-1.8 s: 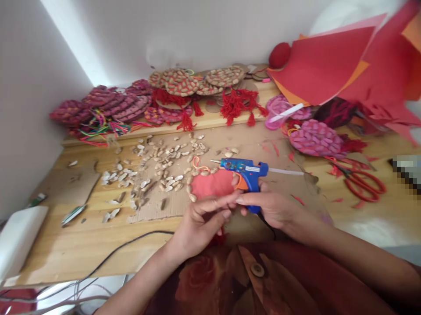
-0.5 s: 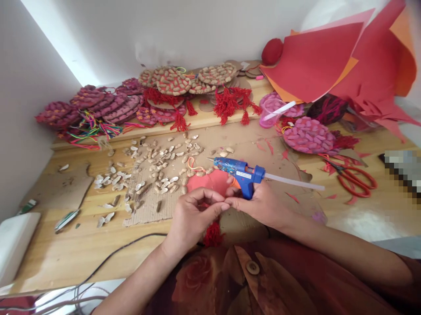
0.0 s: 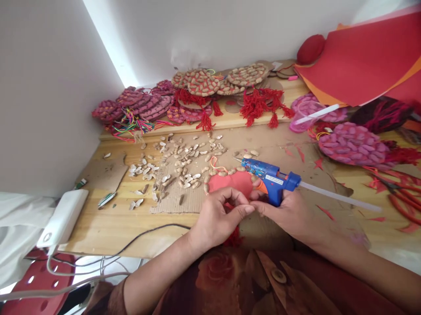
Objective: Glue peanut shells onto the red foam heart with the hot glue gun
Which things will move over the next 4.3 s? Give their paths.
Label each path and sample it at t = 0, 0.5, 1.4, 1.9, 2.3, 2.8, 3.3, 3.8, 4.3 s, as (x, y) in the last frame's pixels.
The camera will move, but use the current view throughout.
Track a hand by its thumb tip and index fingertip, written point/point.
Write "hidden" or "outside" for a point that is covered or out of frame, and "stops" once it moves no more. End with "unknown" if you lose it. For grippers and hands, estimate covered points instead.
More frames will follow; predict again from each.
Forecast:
peanut shell half: hidden hidden hidden hidden hidden hidden hidden (194, 183) (204, 181)
left hand: (256, 205)/(246, 209) (179, 214)/(174, 217) (194, 185)/(196, 186) (196, 189)/(197, 185) (194, 187)/(197, 185) (196, 187)/(195, 186) (194, 186)/(196, 186) (193, 186)/(194, 185) (203, 184)/(200, 190)
right hand: (247, 204)/(255, 188) (252, 193)/(254, 188) (257, 184)/(259, 188) (256, 184)/(259, 188) (256, 184)/(259, 189) (256, 184)/(258, 190) (256, 184)/(258, 190) (257, 185)/(259, 191) (265, 198)/(259, 205)

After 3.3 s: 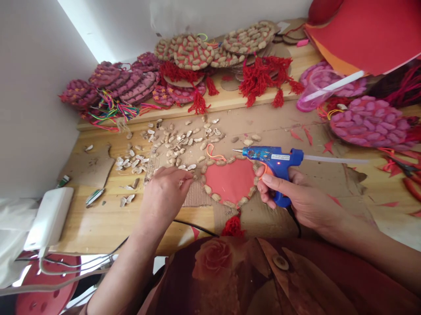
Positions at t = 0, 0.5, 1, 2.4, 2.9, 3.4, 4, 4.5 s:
blue hot glue gun: (276, 159) (276, 160) (286, 175) (284, 186) (283, 186) (284, 184) (285, 183) (284, 180)
peanut shell half: hidden (189, 175) (200, 174) (218, 172) (218, 173) (220, 174) (218, 175) (215, 174)
left hand: (189, 178)/(191, 178) (188, 178)/(189, 177) (198, 178)/(195, 185) (219, 179)/(212, 184) (219, 179)/(212, 184) (221, 181)/(213, 185) (220, 180)/(215, 183) (216, 178)/(211, 184)
right hand: (260, 175)/(263, 181) (261, 176)/(264, 182) (275, 194)/(265, 199) (277, 200)/(271, 216) (277, 200)/(279, 219) (278, 199)/(284, 218) (277, 196)/(286, 216) (277, 192)/(284, 215)

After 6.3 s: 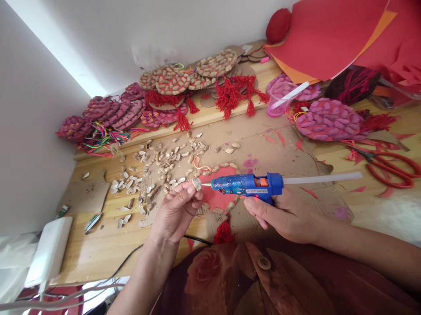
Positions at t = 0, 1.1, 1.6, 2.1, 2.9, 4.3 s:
blue hot glue gun: (250, 186) (256, 160) (256, 158) (255, 158) (255, 158) (251, 161)
peanut shell half: (197, 184) (216, 174) stops
left hand: (196, 187)/(193, 192) (212, 176)/(215, 177) (213, 175)/(215, 177) (214, 176)/(215, 178) (210, 175)/(212, 175) (206, 173)/(209, 172)
right hand: (245, 199)/(263, 219) (250, 162)/(242, 172) (250, 161)/(241, 173) (249, 162)/(241, 172) (249, 162)/(242, 173) (245, 165)/(238, 174)

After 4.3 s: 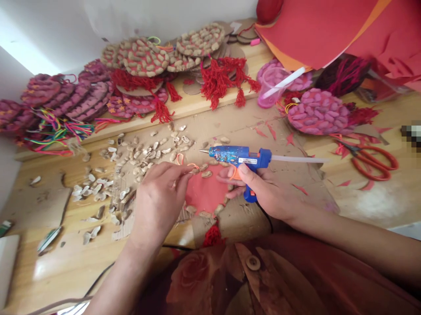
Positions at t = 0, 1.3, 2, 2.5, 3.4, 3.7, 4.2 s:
blue hot glue gun: (243, 159) (243, 160) (248, 156) (245, 157) (249, 150) (245, 152) (250, 153)
left hand: (192, 174)/(195, 171) (205, 174)/(210, 177) (175, 189)/(187, 179) (191, 195)/(210, 175) (179, 191)/(193, 176) (197, 191)/(212, 175) (141, 171)/(141, 176)
right hand: (237, 165)/(228, 174) (237, 166)/(226, 172) (241, 161)/(234, 174) (239, 162)/(232, 175) (243, 153)/(233, 168) stops

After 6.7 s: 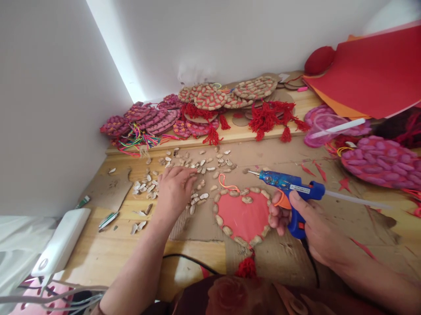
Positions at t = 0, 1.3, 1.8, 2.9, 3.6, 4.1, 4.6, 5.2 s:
blue hot glue gun: (294, 188) (294, 187) (295, 188) (294, 189) (294, 190) (307, 205) (307, 226) (303, 224)
peanut shell half: hidden hidden (219, 153) (234, 202) (233, 202) (227, 199) (232, 207) (235, 206)
left hand: (195, 177)/(198, 172) (204, 159)/(207, 157) (217, 158)/(217, 157) (231, 204)/(234, 203) (232, 203)/(232, 203) (232, 205)/(224, 202) (234, 213)/(226, 216) (237, 213)/(229, 218)
right hand: (286, 192)/(276, 203) (288, 191)/(280, 203) (288, 191)/(278, 203) (289, 191)/(278, 205) (288, 194)/(278, 207) (302, 216)/(287, 231) (308, 245)/(300, 267) (299, 240)/(299, 265)

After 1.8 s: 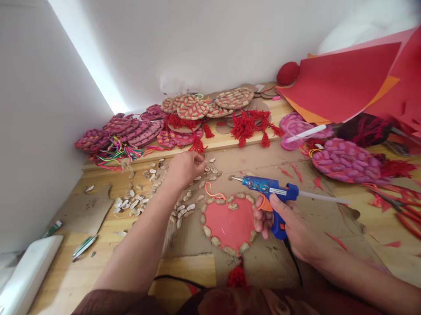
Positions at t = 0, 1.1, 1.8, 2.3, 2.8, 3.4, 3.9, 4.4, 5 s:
blue hot glue gun: (273, 191) (272, 192) (272, 193) (282, 208) (283, 229) (280, 226) (281, 222) stops
peanut shell half: (203, 161) (221, 210) (220, 210) (211, 209) (215, 217) stops
left hand: (202, 166)/(202, 166) (217, 212)/(220, 211) (218, 211)/(219, 211) (215, 215)/(209, 212) (216, 224)/(211, 227) (218, 224)/(213, 229) stops
right hand: (267, 195)/(260, 207) (268, 195)/(260, 209) (267, 198)/(260, 211) (277, 219)/(268, 235) (283, 248)/(280, 270) (277, 243)/(280, 268) (276, 240)/(281, 266) stops

